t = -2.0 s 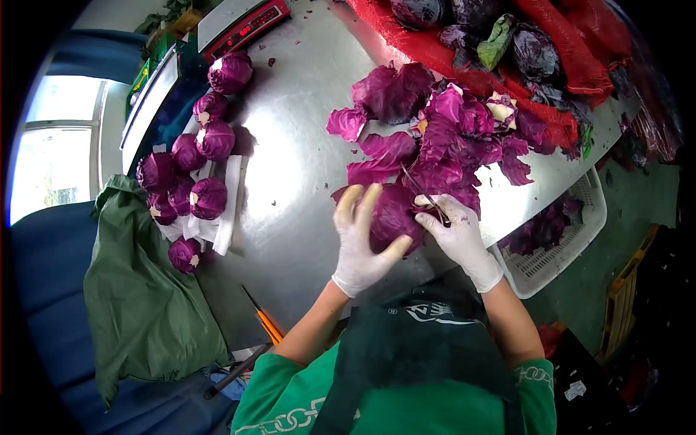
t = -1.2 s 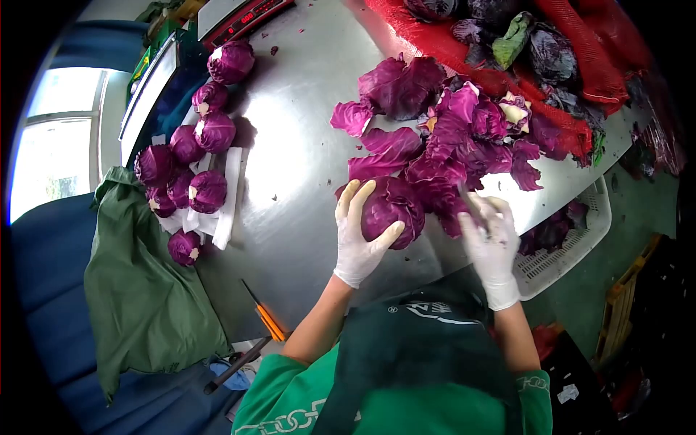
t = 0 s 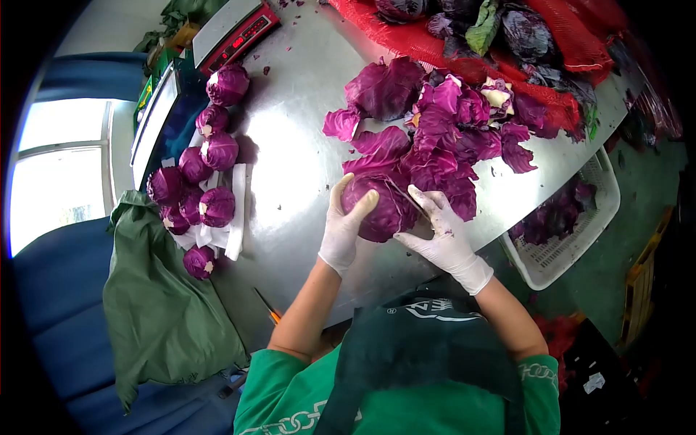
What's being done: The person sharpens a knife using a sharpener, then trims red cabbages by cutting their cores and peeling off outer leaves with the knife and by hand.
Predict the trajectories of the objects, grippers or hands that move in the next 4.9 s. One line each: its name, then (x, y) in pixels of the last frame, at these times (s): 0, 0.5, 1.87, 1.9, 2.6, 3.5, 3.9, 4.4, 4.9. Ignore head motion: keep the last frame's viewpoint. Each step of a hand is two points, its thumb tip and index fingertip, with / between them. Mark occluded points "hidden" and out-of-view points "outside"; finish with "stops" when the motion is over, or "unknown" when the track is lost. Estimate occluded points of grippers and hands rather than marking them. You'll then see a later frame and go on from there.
knife with wooden handle: (415, 207) (450, 183) (460, 164) (453, 168) (442, 174) (439, 134) (426, 146) (467, 160) (452, 177)
bright purple cabbage: (381, 203) (404, 201) (402, 179) (402, 179) (405, 175) (402, 190) (408, 198) (408, 203) (409, 182)
left hand: (373, 192)/(352, 173) (379, 157)/(404, 173) (413, 208)/(380, 143) (413, 207)/(380, 141) (414, 203)/(376, 140) (418, 217)/(384, 154) (423, 226)/(391, 172) (429, 234)/(408, 195) (418, 215)/(399, 147)
right hand: (397, 238)/(410, 184) (434, 202)/(435, 171) (462, 169)/(464, 167) (458, 175)/(460, 173) (454, 183)/(451, 175) (432, 135)/(437, 131) (412, 165)/(423, 152) (452, 166)/(460, 157) (449, 193)/(458, 162)

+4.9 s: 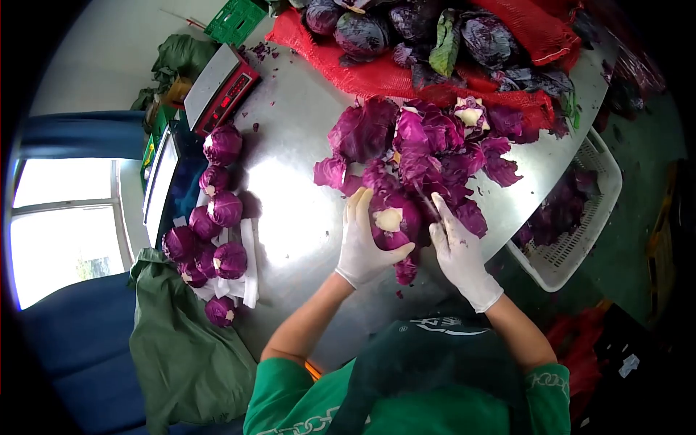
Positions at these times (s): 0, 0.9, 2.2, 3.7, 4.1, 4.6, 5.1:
knife with wooden handle: (433, 209) (445, 177) (409, 205) (399, 268) (382, 235) (335, 254) (343, 232)
bright purple cabbage: (394, 221) (406, 235) (360, 227) (366, 248) (359, 268) (358, 286) (326, 280)
left hand: (408, 250)/(378, 190) (424, 257)/(375, 212) (350, 257)/(327, 204) (375, 277)/(337, 226) (360, 305)/(336, 240) (340, 316)/(342, 252) (302, 286)/(312, 253)
right hand: (433, 225)/(436, 194) (443, 177)/(444, 166) (394, 242)/(415, 191) (391, 273)/(391, 238) (384, 267)/(360, 222) (349, 280)/(337, 261) (339, 245)/(327, 228)

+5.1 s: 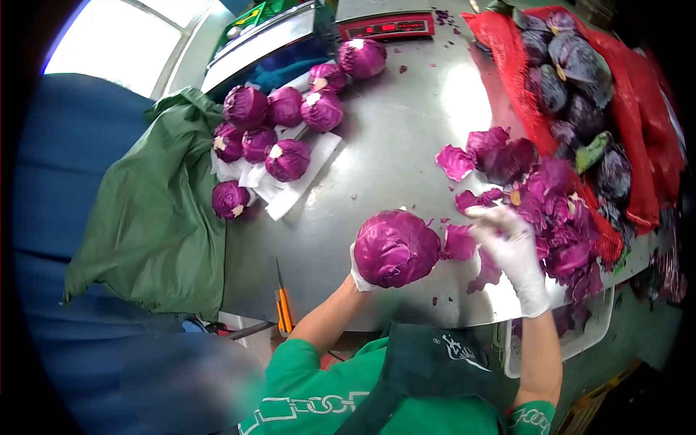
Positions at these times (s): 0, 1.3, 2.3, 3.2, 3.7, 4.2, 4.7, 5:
knife with wooden handle: (484, 226) (485, 231) (585, 324) (597, 235) (592, 170) (616, 283) (624, 213) (614, 180)
bright purple cabbage: (396, 249) (202, 169) (209, 188) stops
large red cabbage: (580, 63) (580, 63) (580, 63) (580, 63) (580, 63) (580, 63) (586, 107) (601, 145)
pile of purple cabbage leaves: (538, 207) (538, 207) (573, 246) (568, 312) stops
red mesh sack of cabbages: (587, 130) (587, 130) (587, 130) (592, 130) (568, 134) (561, 150) (561, 143) (561, 143)
left hand: (378, 240)/(401, 216) (205, 162)/(205, 156) (560, 254)/(570, 192) (544, 71)/(531, 31) (499, 115)/(496, 105) (547, 111)/(540, 87) (593, 75)/(572, 72) (603, 126)/(582, 99)
right hand: (470, 234)/(470, 213) (465, 237)/(469, 211) (594, 315)/(600, 312) (670, 178)/(675, 160) (597, 184)/(592, 169) (605, 279)/(612, 262) (617, 201)/(615, 191) (612, 156)/(609, 146)

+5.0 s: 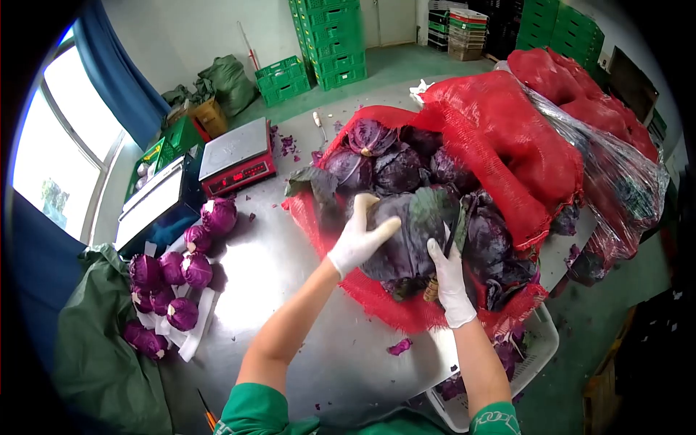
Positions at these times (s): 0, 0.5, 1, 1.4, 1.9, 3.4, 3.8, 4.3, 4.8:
knife with wooden handle: (444, 256) (437, 339) (475, 332) (414, 381) (408, 367) (502, 378) (418, 378) (417, 377) (422, 338)
large red cabbage: (409, 235) (396, 354) (376, 366) (378, 365) (385, 368) (389, 362) (382, 370) (384, 372) (368, 370)
dark green-purple outer leaf: (433, 215) (403, 334) (451, 335) (440, 349) stops
left hand: (396, 222)/(376, 201) (392, 371)/(371, 322) (374, 375)/(369, 328) (379, 371)/(370, 324) (389, 377)/(374, 329) (374, 346)/(382, 329) (373, 373)/(373, 337) (383, 376)/(378, 338) (358, 373)/(350, 334)
right hand: (427, 239)/(434, 221) (418, 339)/(420, 322) (466, 332)/(483, 326) (412, 389)/(417, 382) (417, 381)/(419, 380) (489, 373)/(485, 371) (410, 384)/(421, 370) (407, 387)/(422, 368) (420, 346)/(425, 329)

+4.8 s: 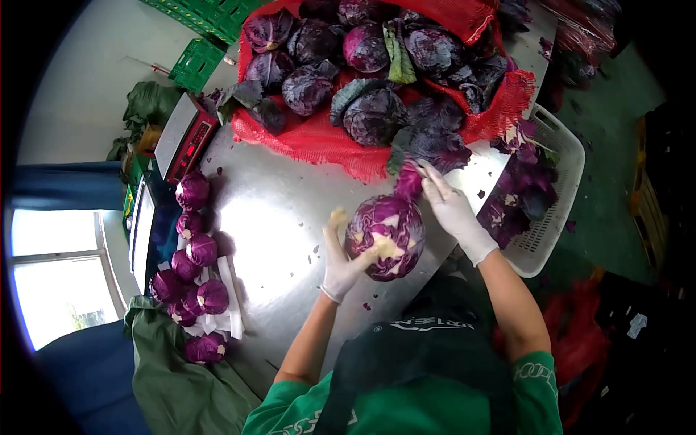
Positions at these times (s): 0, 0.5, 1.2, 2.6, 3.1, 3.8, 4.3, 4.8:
knife with wooden handle: (422, 172) (427, 228) (434, 196) (382, 212) (400, 220) (415, 214) (385, 178) (420, 232)
large red cabbage: (385, 236) (393, 238) (380, 243) (385, 246) (365, 240) (382, 238) (372, 243) (389, 240)
left hand: (375, 244)/(344, 205) (395, 244)/(369, 197) (376, 248)/(341, 228) (384, 262)/(355, 212) (365, 257)/(325, 226) (392, 253)/(346, 210) (371, 274)/(334, 210) (402, 273)/(359, 209)
right hand: (425, 181)/(422, 162) (426, 243)/(428, 213) (429, 209)/(432, 186) (403, 212)/(413, 205) (404, 240)/(402, 220) (421, 222)/(419, 196) (385, 186)/(380, 160) (418, 246)/(422, 217)

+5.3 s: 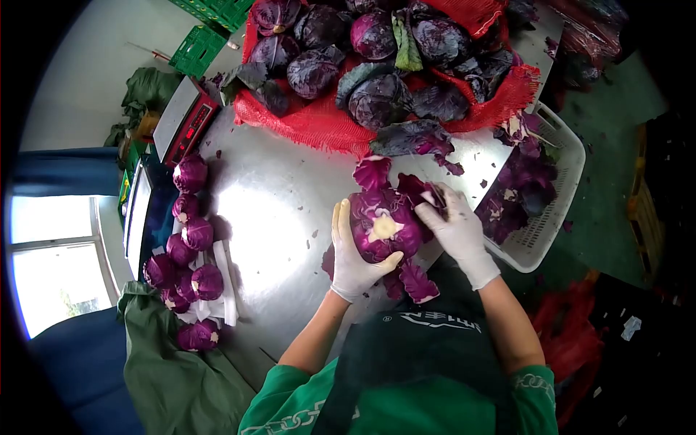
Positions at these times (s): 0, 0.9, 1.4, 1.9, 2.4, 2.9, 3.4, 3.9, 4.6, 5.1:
knife with wooden handle: (435, 196) (388, 179) (395, 194) (404, 203) (449, 181) (371, 190) (412, 153) (394, 186) (412, 164) (357, 186)
large red cabbage: (384, 225) (363, 225) (369, 217) (367, 218) (372, 211) (368, 202) (387, 209) (371, 218) (364, 229) (363, 228)
left hand: (396, 255)/(343, 202) (383, 253)/(327, 235) (373, 248)/(330, 186) (392, 246)/(324, 204) (387, 237)/(336, 184) (391, 227)/(339, 176) (402, 227)/(350, 181) (391, 241)/(329, 207) (384, 256)/(323, 218) (387, 258)/(325, 217)
right hand: (428, 199)/(439, 185) (380, 196)/(389, 184) (401, 217)/(398, 197) (391, 220)/(400, 199) (440, 197)/(443, 175) (394, 204)/(384, 173) (413, 166)/(413, 150) (385, 217)/(405, 175) (410, 190)/(418, 168) (371, 190)/(367, 178)

